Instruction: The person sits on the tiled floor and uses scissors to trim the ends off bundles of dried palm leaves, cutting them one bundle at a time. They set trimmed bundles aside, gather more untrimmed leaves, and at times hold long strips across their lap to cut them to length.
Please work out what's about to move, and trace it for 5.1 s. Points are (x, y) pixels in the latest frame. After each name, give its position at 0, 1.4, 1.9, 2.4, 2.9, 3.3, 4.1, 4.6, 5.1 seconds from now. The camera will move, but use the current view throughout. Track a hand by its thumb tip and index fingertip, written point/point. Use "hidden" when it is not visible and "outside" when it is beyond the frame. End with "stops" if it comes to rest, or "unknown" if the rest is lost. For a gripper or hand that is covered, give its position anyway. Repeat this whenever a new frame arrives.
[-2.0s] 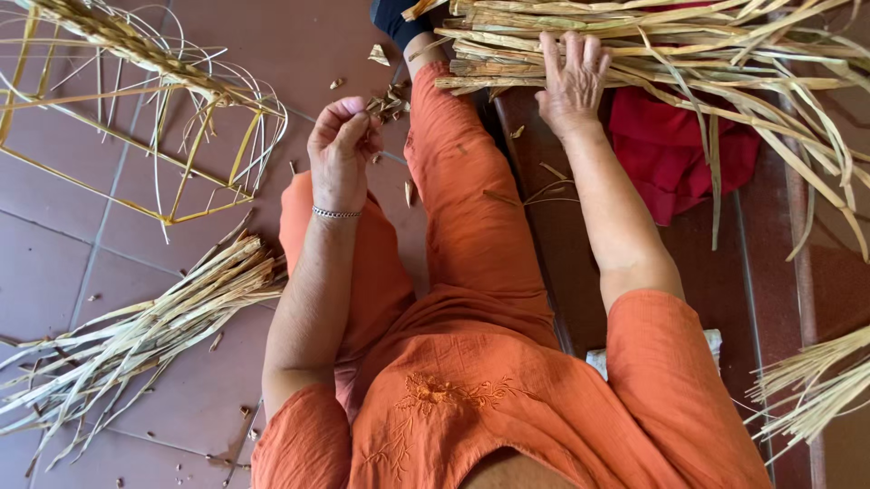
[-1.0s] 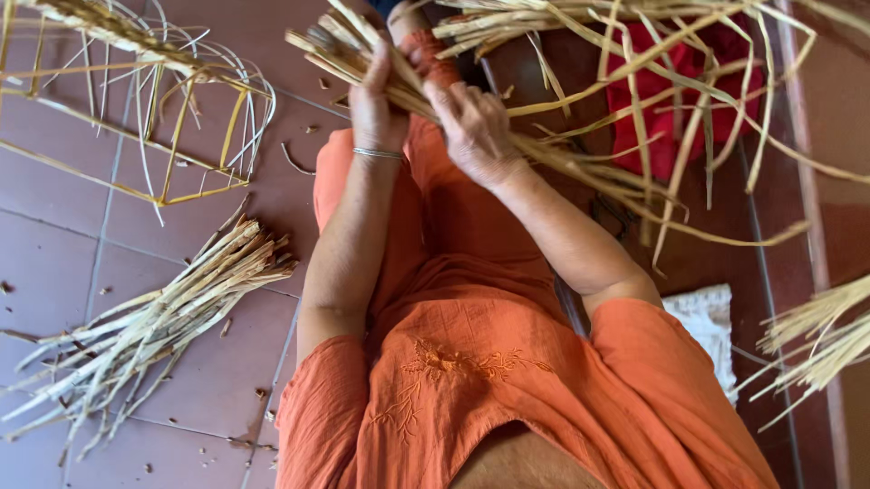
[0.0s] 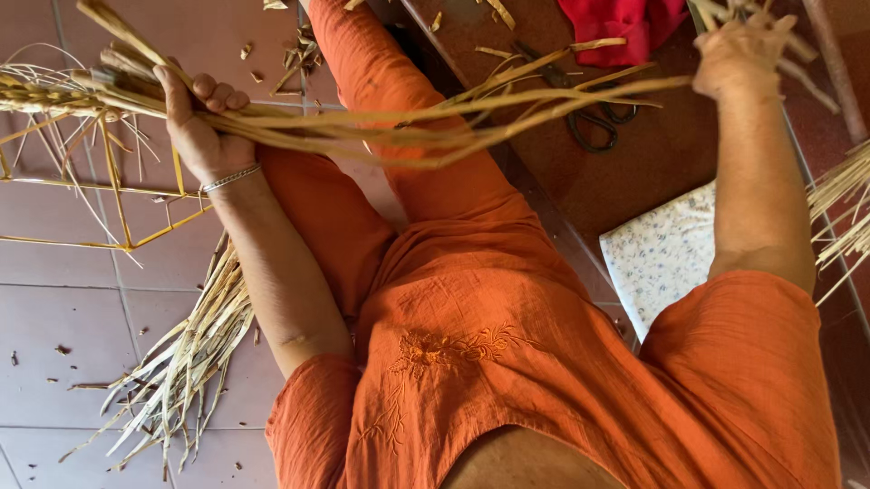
black-handled scissors: (574, 98) (479, 139) (656, 40) outside outside outside (367, 34) (344, 26) (335, 56)
handful of dried palm leaves: (313, 129) (175, 228) (296, 157) outside outside outside (336, 101) (304, 119) (317, 140)
left hand: (152, 69)/(173, 58) (66, 143)/(72, 132) (188, 59)/(184, 42) outside outside outside (297, 39)/(295, 29) (255, 62)/(272, 52) (293, 100)/(310, 73)
right hand: (699, 82)/(688, 44) (478, 177)/(482, 131) (638, 95)/(673, 61) outside outside outside (362, 59)/(352, 49) (321, 108)/(310, 61) (310, 116)/(296, 77)

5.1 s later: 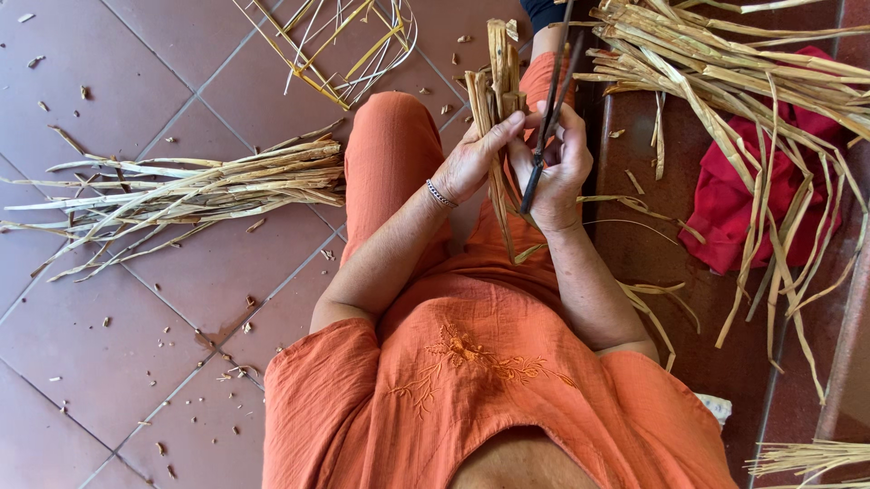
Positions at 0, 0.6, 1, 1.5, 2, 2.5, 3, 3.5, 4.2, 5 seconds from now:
black-handled scissors: (549, 115) (570, 160) (519, 207) (502, 196) (484, 201) (510, 211) (502, 224) (531, 244) (487, 240) (512, 240)
handful of dried palm leaves: (503, 156) (488, 207) (482, 220) (465, 211) (453, 214) (456, 236) (462, 256) (464, 285) (458, 270) (453, 272)
left hand: (511, 114)/(531, 110) (496, 158)/(499, 146) (487, 166)/(490, 154) (464, 155)/(472, 148) (456, 160)/(463, 154) (454, 183)/(468, 166) (465, 213)/(484, 186) (447, 239)/(476, 220) (454, 225)/(469, 204) (448, 223)/(457, 215)
right hand: (511, 136)/(544, 105) (513, 184)/(540, 160) (517, 235)/(519, 187) (495, 216)/(500, 193) (487, 225)/(481, 199) (493, 239)/(493, 208) (473, 232)/(494, 212) (491, 251)/(520, 232) (467, 251)/(499, 232) (475, 257)/(495, 228)

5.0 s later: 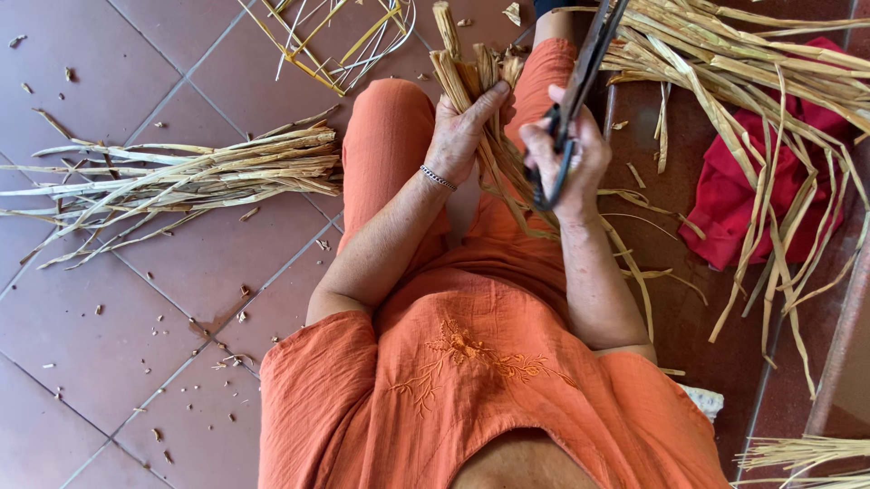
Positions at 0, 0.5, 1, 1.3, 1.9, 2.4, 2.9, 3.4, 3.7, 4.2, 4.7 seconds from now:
black-handled scissors: (574, 102) (534, 139) (524, 136) (553, 123) (543, 97) (558, 86) (596, 111) (539, 122) (522, 154) (512, 145) (514, 150)
handful of dried palm leaves: (500, 152) (494, 159) (489, 153) (490, 160) (482, 154) (488, 172) (490, 183) (470, 185) (481, 179) (481, 162) (466, 172)
left hand: (500, 88)/(507, 82) (493, 90)/(497, 89) (493, 88)/(497, 88) (492, 91)/(510, 83) (486, 101)/(498, 65) (508, 150)/(505, 93) (488, 122)/(501, 124) (474, 126)/(478, 120) (484, 119)/(486, 111) (481, 96)/(482, 85) (463, 103)/(472, 100)
right hand: (529, 127)/(552, 92) (535, 171)/(533, 124) (526, 159)/(520, 141) (550, 145)/(534, 122) (495, 116)/(536, 76) (518, 78)/(561, 36) (562, 114)/(583, 66) (508, 130)/(531, 94) (514, 191)/(527, 141) (503, 177)/(519, 127) (507, 176)/(507, 158)

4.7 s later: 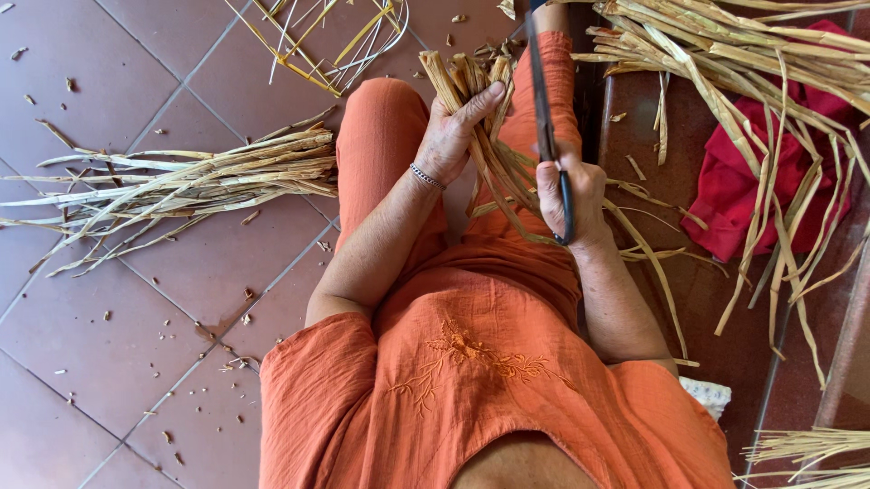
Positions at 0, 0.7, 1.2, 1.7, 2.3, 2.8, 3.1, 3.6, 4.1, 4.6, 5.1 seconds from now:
black-handled scissors: (548, 136) (564, 96) (545, 126) (511, 149) (508, 151) (507, 157) (558, 143) (642, 163) (572, 221) stops
handful of dried palm leaves: (498, 160) (526, 128) (502, 156) (482, 167) (476, 163) (474, 168) (484, 177) (441, 206) (421, 229) (405, 203) (425, 210)
left hand: (495, 88)/(503, 86) (529, 79)/(508, 33) (493, 88)/(498, 85) (477, 103)/(479, 95) (475, 103)/(474, 100) (469, 101)/(470, 101) (456, 96)/(467, 101) (395, 126)/(408, 115) (359, 155)/(376, 162) (299, 142)/(336, 135) (335, 132)/(386, 140)
right hand: (543, 162)/(539, 145) (526, 134)/(553, 92) (512, 161)/(530, 129) (495, 186)/(525, 134) (504, 185)/(514, 139) (503, 184)/(513, 152) (546, 157)/(552, 146) (630, 167)/(688, 128) (481, 245)/(499, 177) (442, 246)/(431, 225) (453, 265)/(450, 240)

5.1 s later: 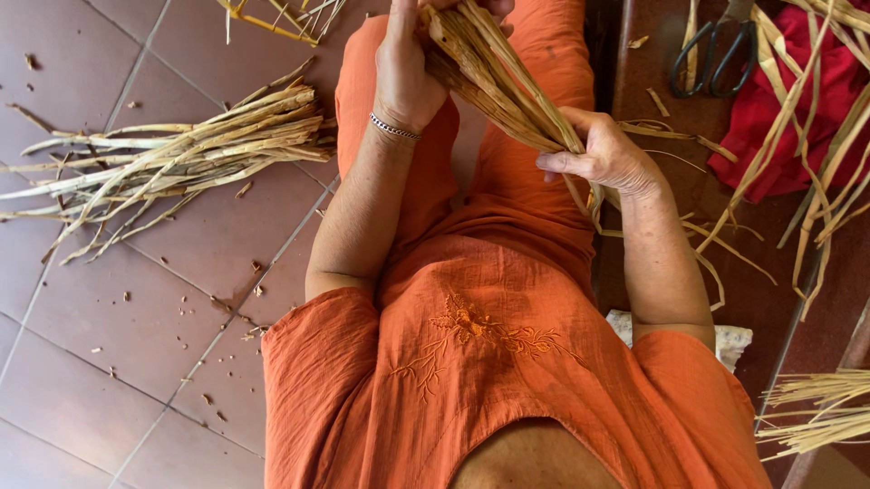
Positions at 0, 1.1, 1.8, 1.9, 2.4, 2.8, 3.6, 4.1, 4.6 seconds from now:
black-handled scissors: (720, 48) (720, 48) (621, 145) (612, 139) (591, 223) (488, 278) (475, 282) (549, 201) (511, 248)
handful of dried palm leaves: (514, 92) (521, 179) (464, 230) (458, 228) (474, 233) (458, 244) (451, 251) (445, 235) (392, 211)
left hand: outside (517, 142)/(550, 101) (476, 147)/(483, 143) (471, 157)/(477, 148) (490, 157)/(497, 143) (488, 182)/(491, 178) (483, 185)/(484, 185) (436, 149)/(443, 152) (298, 121)/(329, 114)
right hand: (541, 164)/(534, 136) (527, 229)/(496, 226) (610, 141)/(641, 127) (603, 137)/(635, 121) (597, 223)/(595, 172) (509, 282)/(506, 219) (501, 270)/(504, 216) (537, 173)/(577, 164) (489, 206)/(508, 184)

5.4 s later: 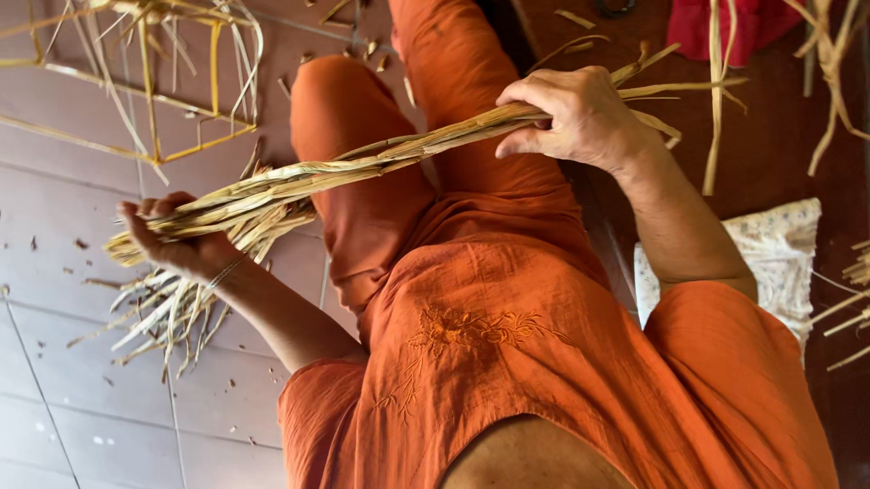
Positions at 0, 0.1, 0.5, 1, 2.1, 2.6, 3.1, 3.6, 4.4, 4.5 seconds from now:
black-handled scissors: (614, 7) (614, 7) (614, 7) (614, 7) outside (419, 20) outside outside outside outside
handful of dried palm leaves: (381, 158) (377, 154) (430, 99) (418, 82) (295, 58) (277, 56) (268, 34) (273, 26) (284, 12) (287, 14)
left hand: (121, 215)/(127, 214) (141, 235)/(149, 227) (149, 215)/(71, 288) (439, 83)/outside (298, 12)/outside (291, 27)/(287, 6) (283, 7)/outside outside outside/(330, 3) outside/(336, 8)
right hand: (499, 145)/(512, 108) (488, 131)/(492, 100) (448, 82)/(460, 78) (417, 27)/(438, 28) outside (496, 50)/(432, 29) (477, 2)/outside outside outside outside

